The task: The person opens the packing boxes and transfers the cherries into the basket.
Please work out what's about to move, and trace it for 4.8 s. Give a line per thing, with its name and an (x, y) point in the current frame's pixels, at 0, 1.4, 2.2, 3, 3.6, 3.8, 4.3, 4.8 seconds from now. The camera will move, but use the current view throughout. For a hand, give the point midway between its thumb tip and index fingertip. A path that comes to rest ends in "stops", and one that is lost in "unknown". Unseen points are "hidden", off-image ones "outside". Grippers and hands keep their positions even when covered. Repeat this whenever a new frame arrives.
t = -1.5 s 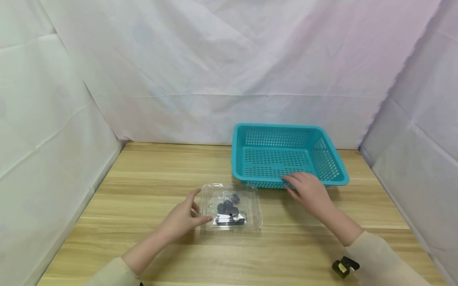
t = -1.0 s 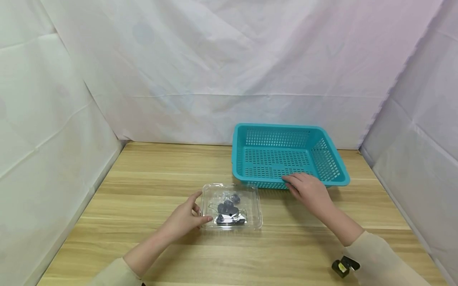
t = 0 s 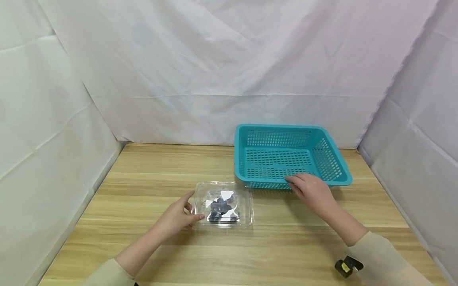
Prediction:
clear plastic box of dark fruit: (223, 205) (207, 186) (206, 176) (201, 170) (199, 165) (200, 164) (201, 160) (201, 159)
left hand: (198, 205) (183, 184) (184, 176) (180, 168) (179, 161) (179, 160) (181, 157) (180, 154)
right hand: (288, 184) (286, 183) (287, 183) (284, 182) (284, 184) (284, 184) (260, 171) (227, 163)

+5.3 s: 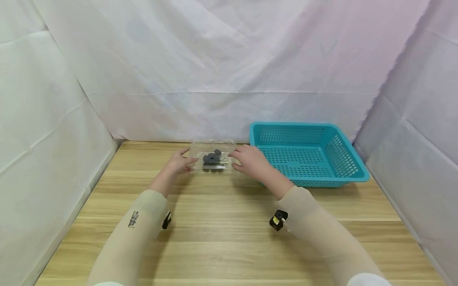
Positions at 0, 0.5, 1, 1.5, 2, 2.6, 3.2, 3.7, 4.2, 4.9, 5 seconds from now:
left hand: (192, 154) (189, 153) (189, 152) (190, 150) (183, 149) (182, 154) (188, 158) (191, 161) (198, 165) (207, 165) (207, 165)

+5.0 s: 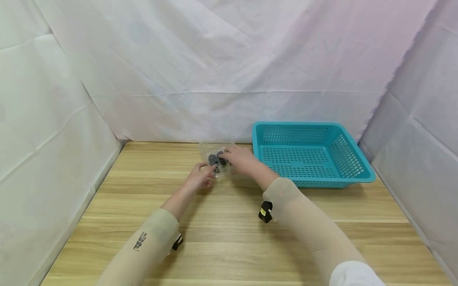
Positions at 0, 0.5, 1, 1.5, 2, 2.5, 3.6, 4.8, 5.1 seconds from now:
left hand: (210, 165) (209, 163) (210, 164) (208, 164) (205, 164) (204, 162) (203, 159) (202, 169) (203, 172)
right hand: (225, 164) (222, 167) (222, 168) (224, 170) (226, 176) (226, 179) (223, 184) (217, 184) (215, 183)

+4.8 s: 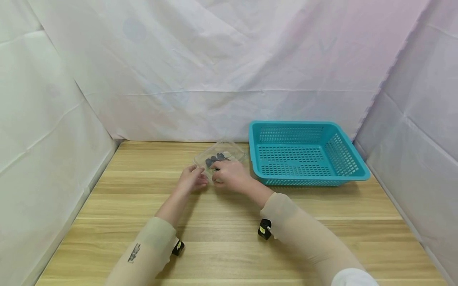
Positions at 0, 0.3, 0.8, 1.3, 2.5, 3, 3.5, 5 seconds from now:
left hand: (198, 168) (199, 171) (199, 175) (198, 177) (197, 176) (198, 175) (198, 175) (192, 176)
right hand: (214, 183) (211, 182) (207, 182) (204, 180) (202, 179) (203, 178) (200, 176) (205, 171)

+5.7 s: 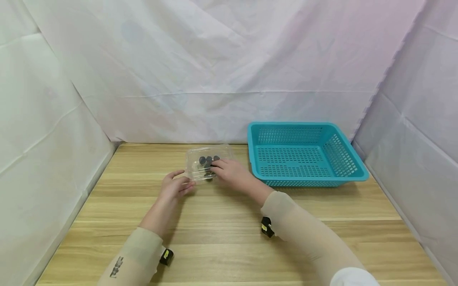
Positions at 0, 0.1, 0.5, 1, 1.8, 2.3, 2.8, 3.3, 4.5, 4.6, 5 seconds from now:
clear plastic box of dark fruit: (210, 163) (210, 163) (208, 164) (205, 162) (201, 162) stops
left hand: (185, 175) (184, 175) (181, 175) (177, 171) (174, 169) (173, 169) (175, 169) (180, 172) (205, 176) (206, 176) (212, 176)

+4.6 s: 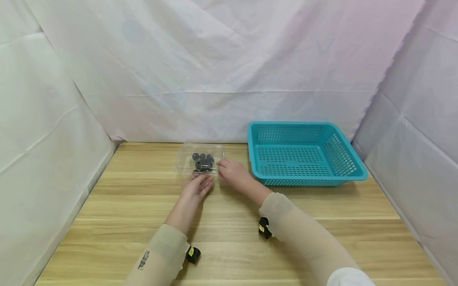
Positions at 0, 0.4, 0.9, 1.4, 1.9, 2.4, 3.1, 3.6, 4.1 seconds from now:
left hand: (206, 175) (212, 175) (215, 174) stops

